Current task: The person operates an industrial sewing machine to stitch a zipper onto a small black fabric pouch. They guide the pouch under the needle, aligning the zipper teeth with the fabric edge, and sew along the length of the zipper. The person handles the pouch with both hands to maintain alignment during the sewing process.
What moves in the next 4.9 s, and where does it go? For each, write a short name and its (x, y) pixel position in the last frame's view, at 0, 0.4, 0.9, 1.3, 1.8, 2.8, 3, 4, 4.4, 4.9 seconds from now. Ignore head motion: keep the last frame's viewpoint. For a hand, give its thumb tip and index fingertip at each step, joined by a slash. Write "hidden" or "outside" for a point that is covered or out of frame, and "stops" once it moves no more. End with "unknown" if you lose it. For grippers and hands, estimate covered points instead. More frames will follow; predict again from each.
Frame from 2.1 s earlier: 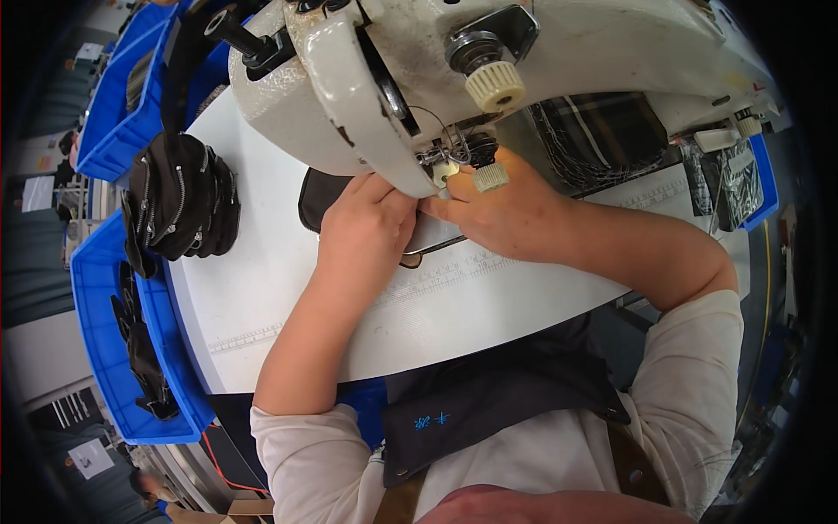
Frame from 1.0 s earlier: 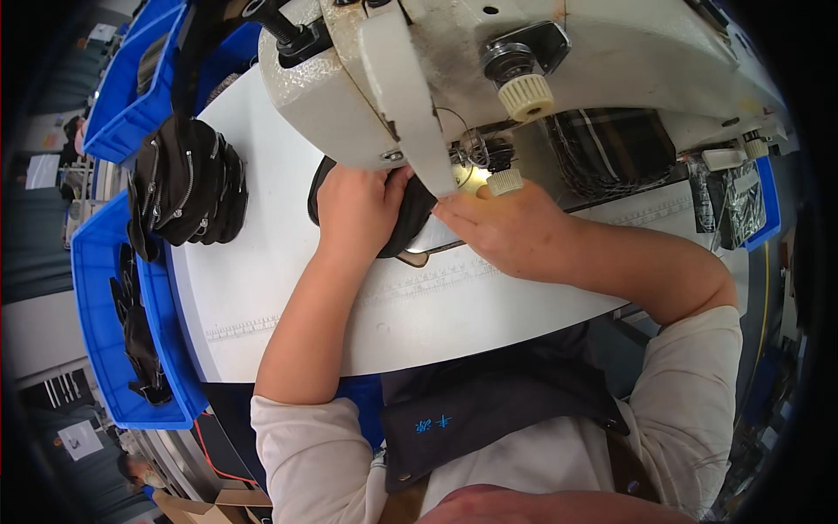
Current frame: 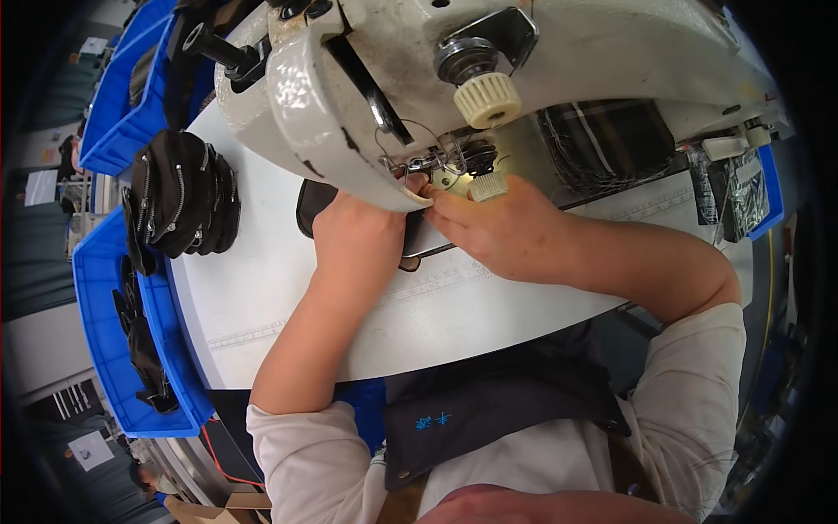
black zippered pouch with plaid lining: (361, 215) (367, 218) (371, 212) (368, 211) (373, 217) (381, 192) (371, 190) stops
left hand: (386, 203)/(409, 179) (400, 209)/(421, 182) (418, 234)/(420, 185) (407, 246)/(424, 190) (411, 243)/(424, 197) (409, 209)/(407, 169) (420, 219)/(406, 166) (401, 197)/(409, 170) (409, 212)/(417, 182) (402, 208)/(414, 189)
right hand: (449, 231)/(451, 221) (461, 228)/(456, 219) (476, 221)/(446, 203) (474, 229)/(444, 212) (477, 226)/(457, 213) (448, 195)/(453, 182) (443, 187)/(435, 175) (435, 192)/(442, 184) (442, 197)/(455, 200) (463, 233)/(448, 222)

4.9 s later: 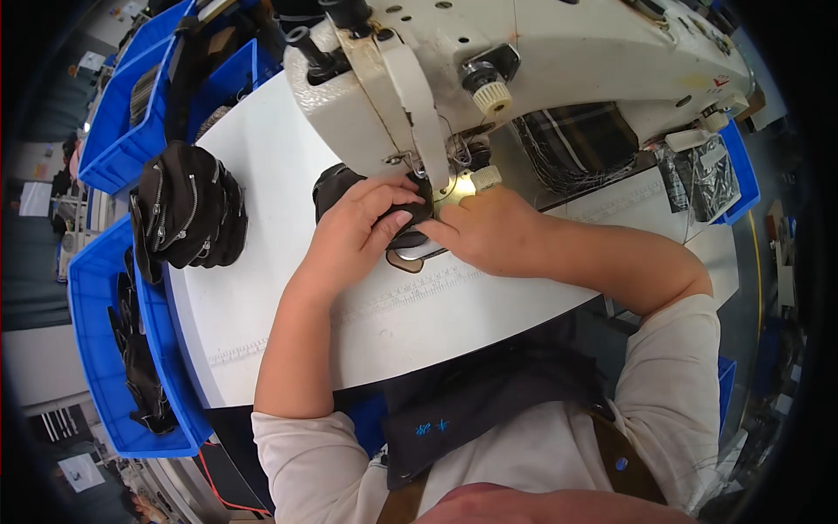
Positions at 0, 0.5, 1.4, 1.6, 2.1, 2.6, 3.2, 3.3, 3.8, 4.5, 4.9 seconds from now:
black zippered pouch with plaid lining: (375, 207) (375, 222) (369, 212) (369, 211) (366, 205) (363, 202) (360, 196) (358, 196) (360, 199) (362, 209) (360, 209)
left hand: (401, 217)/(412, 200) (412, 230)/(422, 210) (408, 215)/(419, 197) (408, 212)/(418, 193) (407, 204)/(416, 186) (407, 203)/(410, 188) (412, 195)/(406, 189) (409, 193)/(403, 185) (407, 209)/(404, 195) (406, 205)/(411, 194) (401, 210)/(412, 197)
right hand: (456, 239)/(442, 229) (469, 249)/(469, 242) (459, 239)/(446, 223) (457, 241)/(437, 222) (464, 235)/(434, 212) (464, 230)/(431, 206) (466, 228)/(434, 205) (463, 225)/(433, 203) (457, 223)/(431, 201) (456, 225)/(444, 215) (456, 222)/(455, 217)

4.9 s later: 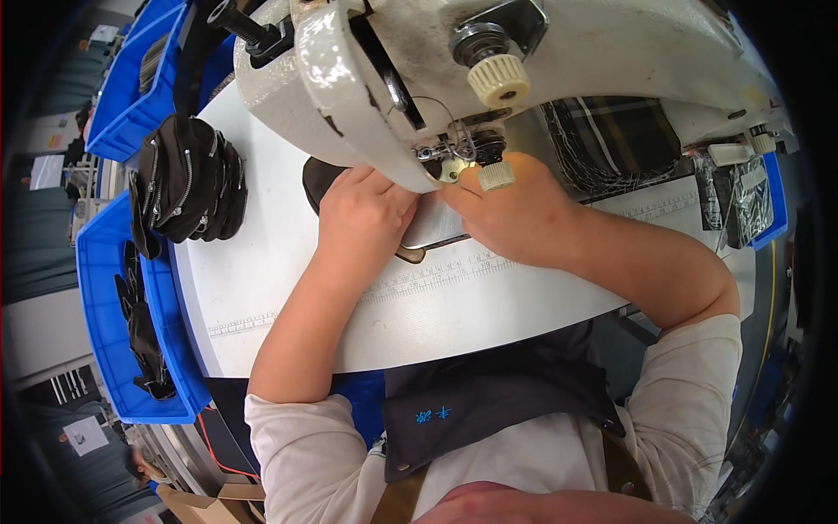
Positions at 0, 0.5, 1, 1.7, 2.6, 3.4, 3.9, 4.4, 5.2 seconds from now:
black zippered pouch with plaid lining: (364, 189) (363, 185) (363, 187) (376, 206) (390, 216) (386, 217) (392, 221) (392, 224) (384, 210)
left hand: (409, 192)/(422, 179) (407, 200)/(424, 183) (413, 198)/(426, 179) (409, 184)/(420, 170) (422, 188)/(424, 174) (380, 232)/(400, 184) (411, 233)/(432, 196) (422, 238)/(442, 200) (424, 233)/(431, 194)
right hand: (468, 209)/(467, 204) (472, 204)/(478, 205) (470, 200)/(468, 195) (477, 204)/(460, 190) (476, 215)/(447, 191) (483, 215)/(474, 200) (470, 269)/(455, 243) (476, 270)/(459, 244) (478, 265)/(455, 232)

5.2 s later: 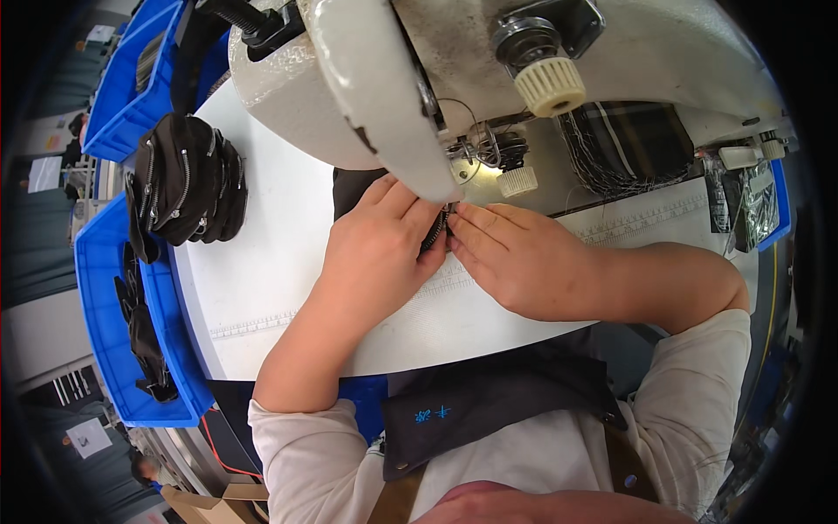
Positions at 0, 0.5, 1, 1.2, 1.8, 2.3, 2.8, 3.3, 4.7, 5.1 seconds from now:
black zippered pouch with plaid lining: (392, 210) (392, 200) (387, 197) (389, 199) (388, 199) (392, 203) (391, 202) (392, 198) (379, 180) (376, 181)
left hand: (433, 234)/(441, 193) (434, 217)/(442, 178) (400, 206)/(408, 198) (418, 220)/(417, 210) (428, 203)/(431, 189) (430, 220)/(445, 203) (428, 228)/(445, 203) (429, 224)/(446, 194) (428, 203)/(446, 173) (420, 204)/(442, 174)
right hand: (488, 266)/(465, 233) (484, 252)/(465, 223) (483, 244)/(463, 218) (481, 242)/(462, 214) (479, 236)/(460, 218) (486, 246)/(477, 232) (488, 243)/(474, 227) (490, 235)/(482, 224) (479, 213)/(469, 208) (480, 213)/(466, 205)

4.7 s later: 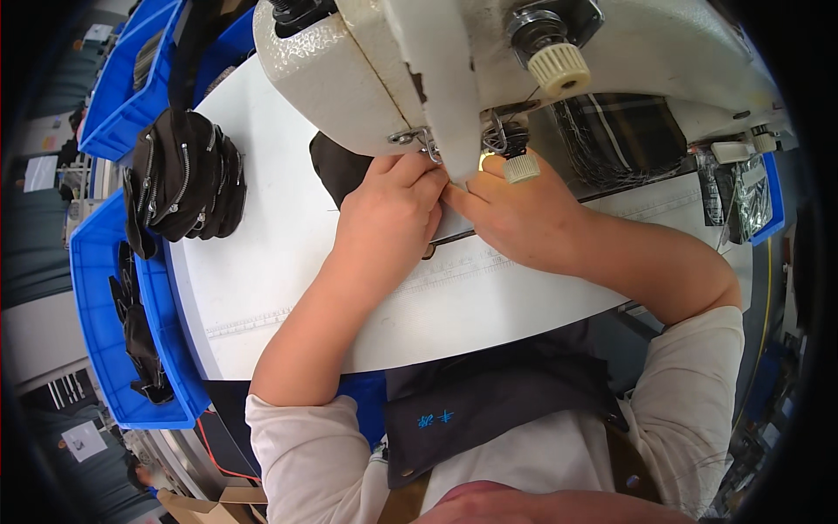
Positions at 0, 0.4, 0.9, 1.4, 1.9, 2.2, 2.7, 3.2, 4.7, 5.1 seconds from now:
black zippered pouch with plaid lining: (378, 176) (375, 176) (376, 172) (373, 168) (373, 173) (368, 174) (371, 176) (371, 180) (377, 198) (380, 202)
left hand: (426, 198)/(444, 169) (419, 199)/(440, 169) (403, 194)/(426, 176) (414, 191)/(432, 173) (408, 189)/(429, 173) (417, 193)/(438, 167) (416, 192)/(438, 165) (412, 196)/(439, 168) (406, 225)/(402, 207) (407, 201)/(423, 163)
right hand: (477, 208)/(467, 203) (477, 208)/(464, 200) (477, 208)/(457, 195) (477, 207)/(464, 197) (475, 207)/(462, 196) (480, 205)/(470, 198) (475, 206)/(454, 192) (476, 205)/(457, 193) (465, 230)/(436, 212) (464, 246)/(441, 223)

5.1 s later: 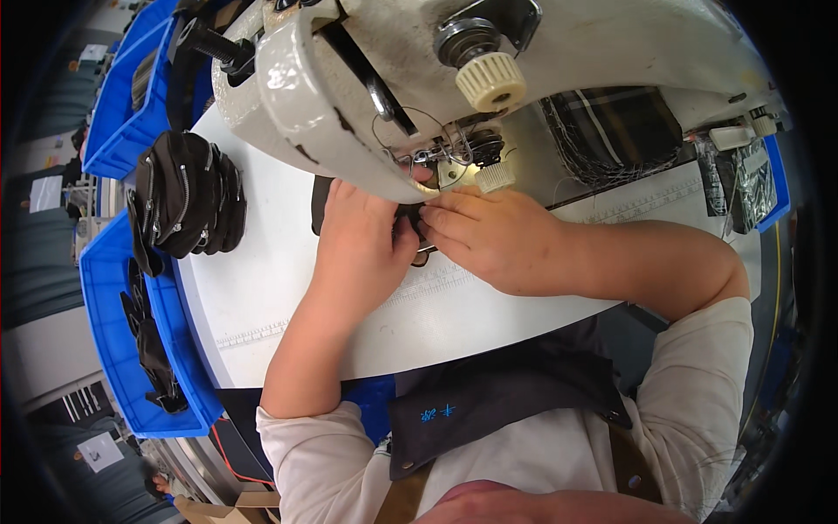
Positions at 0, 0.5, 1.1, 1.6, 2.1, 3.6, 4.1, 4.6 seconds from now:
left hand: (399, 209)/(412, 171) (423, 209)/(429, 193) (425, 212)/(428, 201) (429, 221)/(434, 210) (426, 232)/(436, 216) (426, 225)/(431, 206) (419, 232)/(436, 208) (420, 235)/(437, 207)
right hand: (460, 250)/(435, 228) (472, 253)/(461, 236) (475, 259)/(461, 232) (478, 258)/(466, 232) (486, 264)/(481, 251) (481, 239)/(467, 225) (480, 246)/(470, 232) (478, 250)/(459, 231)

